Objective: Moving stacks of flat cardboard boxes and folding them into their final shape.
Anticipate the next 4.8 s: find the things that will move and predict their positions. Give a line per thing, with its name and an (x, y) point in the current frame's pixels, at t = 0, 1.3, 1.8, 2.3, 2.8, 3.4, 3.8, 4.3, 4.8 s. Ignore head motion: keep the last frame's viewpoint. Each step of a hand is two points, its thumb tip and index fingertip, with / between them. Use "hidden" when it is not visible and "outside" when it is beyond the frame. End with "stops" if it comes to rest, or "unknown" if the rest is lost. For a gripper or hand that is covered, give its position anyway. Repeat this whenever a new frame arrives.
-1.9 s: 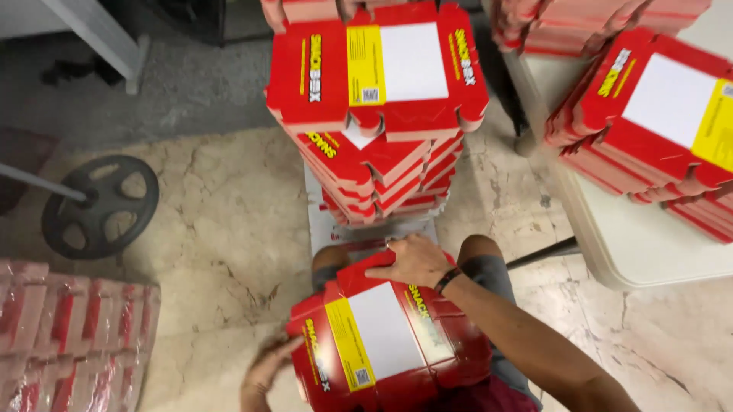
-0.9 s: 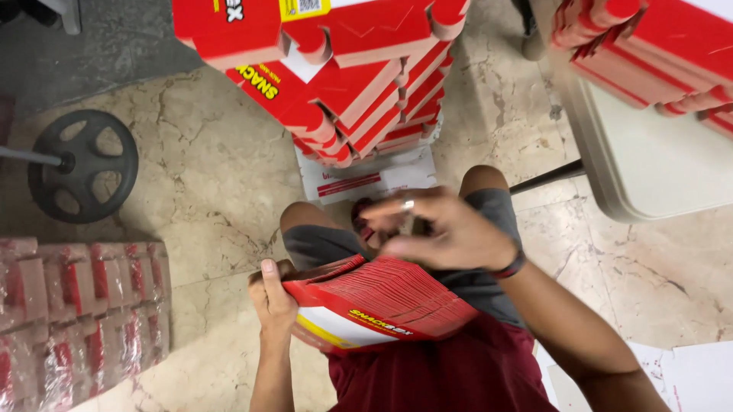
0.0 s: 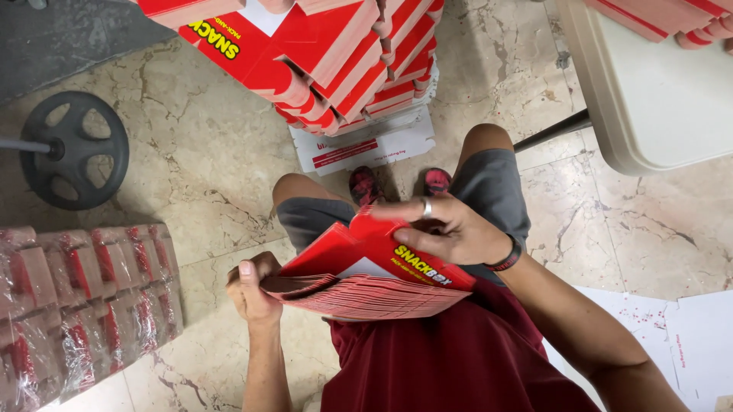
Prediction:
bundle of flat red Snackbox cartons: (366, 275) (364, 275) (360, 272) (358, 276) (352, 273) (352, 274) (352, 274) stops
left hand: (247, 265)/(281, 294) (248, 260)/(282, 288) (252, 258)/(283, 286) (249, 259)/(282, 287) (249, 260)/(261, 291) (250, 262)/(264, 291) (250, 262)/(263, 292) (250, 263)/(276, 290) (247, 268)/(263, 297)
right hand: (400, 257)/(377, 251) (397, 291)/(372, 250) (394, 261)/(371, 250) (384, 261)/(363, 241) (384, 291)/(358, 245) (387, 266)/(354, 248) (379, 294)/(354, 248) (375, 313)/(347, 258) (374, 305)/(347, 261)

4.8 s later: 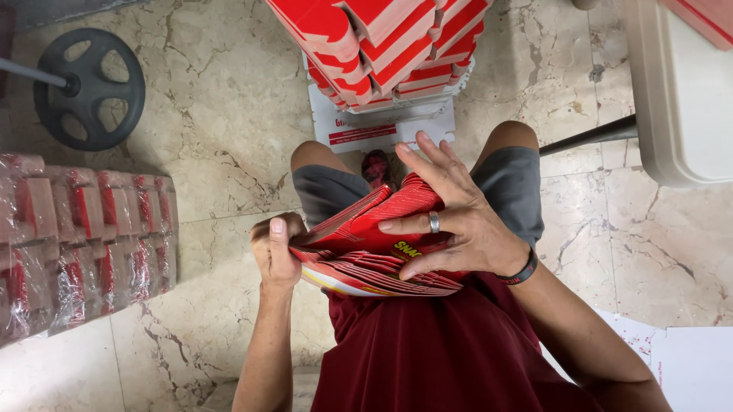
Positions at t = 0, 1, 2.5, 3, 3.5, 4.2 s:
bundle of flat red Snackbox cartons: (376, 246) (367, 246) hidden hidden hidden outside
thin batch of flat red Snackbox cartons: hidden hidden (669, 132) outside outside outside
right hand: (400, 275)/(382, 226) (389, 274)/(373, 228) outside (557, 60)/(554, 67) unknown

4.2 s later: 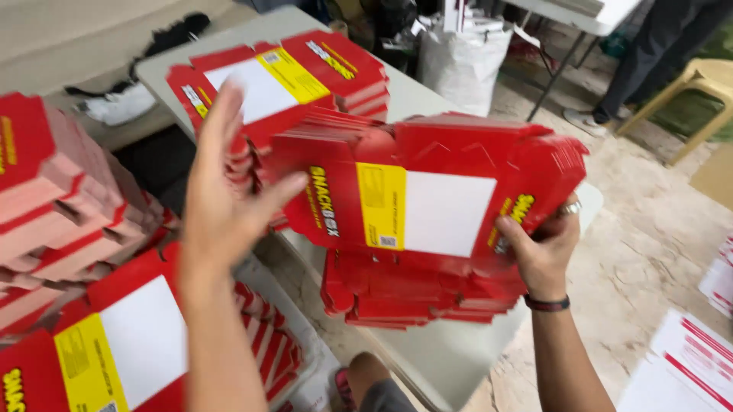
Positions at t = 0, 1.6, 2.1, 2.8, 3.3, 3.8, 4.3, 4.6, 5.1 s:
bundle of flat red Snackbox cartons: (424, 195) (396, 211) (304, 207) (121, 332) (127, 347) (145, 347) (146, 345) (143, 350) (121, 352)
left hand: (306, 178)/(231, 83) (325, 235)/(282, 184) (117, 323)/(89, 262) outside outside outside outside outside outside

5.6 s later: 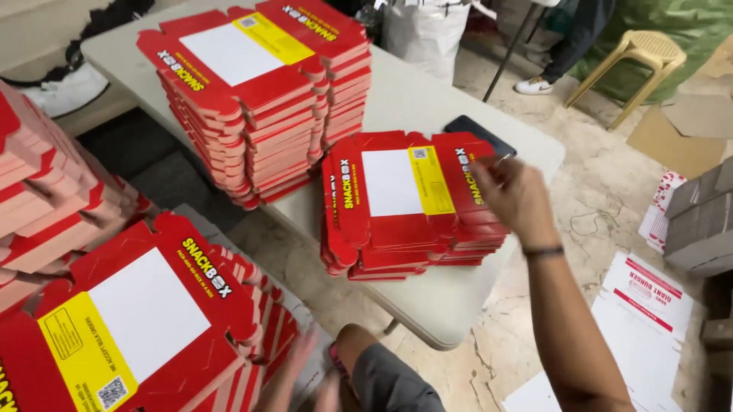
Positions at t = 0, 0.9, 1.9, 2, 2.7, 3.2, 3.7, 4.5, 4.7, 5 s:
bundle of flat red Snackbox cartons: (412, 200) (423, 196) (436, 184) (435, 192) (432, 248) (451, 234) (469, 262) (491, 268) stops
left hand: (357, 341)/(320, 296) (380, 242)/(340, 230) (383, 244)/(334, 233) (378, 246)/(333, 234) (354, 283)/(333, 263) (374, 286)/(354, 244) (406, 300)/(378, 253) (419, 293)/(371, 240) (419, 290)/(374, 239) (419, 290)/(369, 245)
right hand: (463, 176)/(479, 188) (478, 176)/(497, 173) (492, 142)/(488, 154) (495, 153)/(486, 156) (517, 246)/(500, 234) (541, 241)/(538, 196) (568, 241)/(580, 197) (612, 213)/(613, 213) (608, 215)/(611, 214) (655, 238)/(608, 228)

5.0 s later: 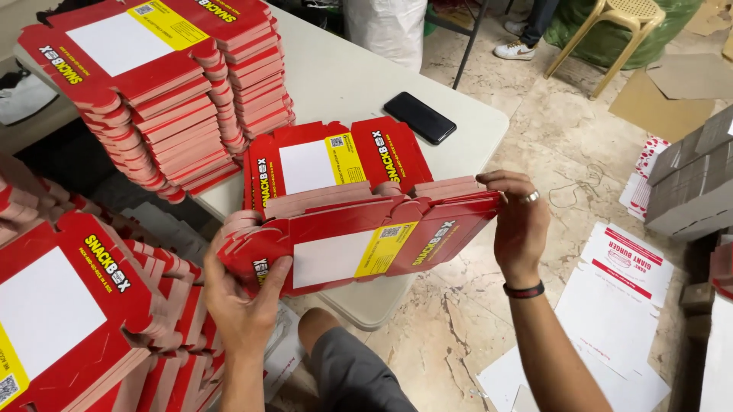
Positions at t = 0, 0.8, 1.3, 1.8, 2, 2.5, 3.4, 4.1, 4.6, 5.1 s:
bundle of flat red Snackbox cartons: (361, 235) (357, 239) (358, 240) (358, 241) (353, 240) (278, 408) outside outside outside outside
left hand: (282, 264)/(233, 222) (290, 275)/(255, 225) (292, 280)/(260, 238) (310, 277)/(264, 249) (305, 288)/(264, 259) outside outside outside outside outside
right hand: (529, 197)/(492, 190) (456, 223)/(472, 171) (457, 222)/(461, 175) (447, 221)/(462, 178) (444, 216)/(465, 189) (360, 331)/(378, 281) outside outside outside outside

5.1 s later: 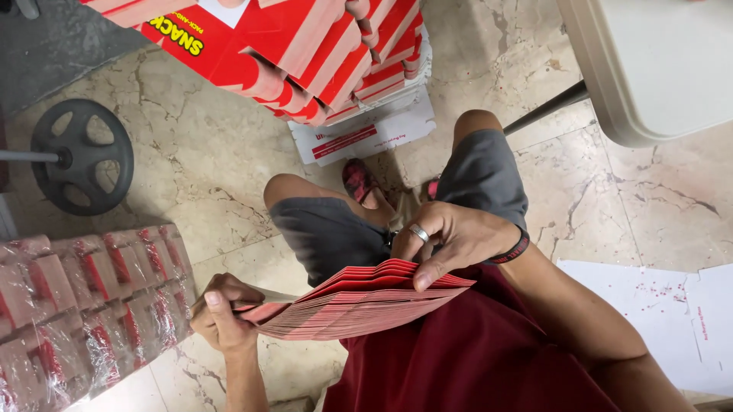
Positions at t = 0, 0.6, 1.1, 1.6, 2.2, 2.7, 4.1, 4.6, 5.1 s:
bundle of flat red Snackbox cartons: (355, 303) (356, 293) (359, 292) (358, 290) (358, 296) (354, 289) (352, 276) (349, 281) (350, 289)
left hand: (213, 295)/(255, 305) (219, 300)/(262, 304) (223, 295)/(268, 306) stops
right hand: (418, 289)/(406, 284) (415, 303)/(380, 264) (414, 277)/(378, 265) (408, 292)/(378, 259) (409, 270)/(381, 243) (403, 254)/(378, 237) (401, 259)/(365, 243) (398, 298)/(364, 249) (391, 264)/(368, 249)

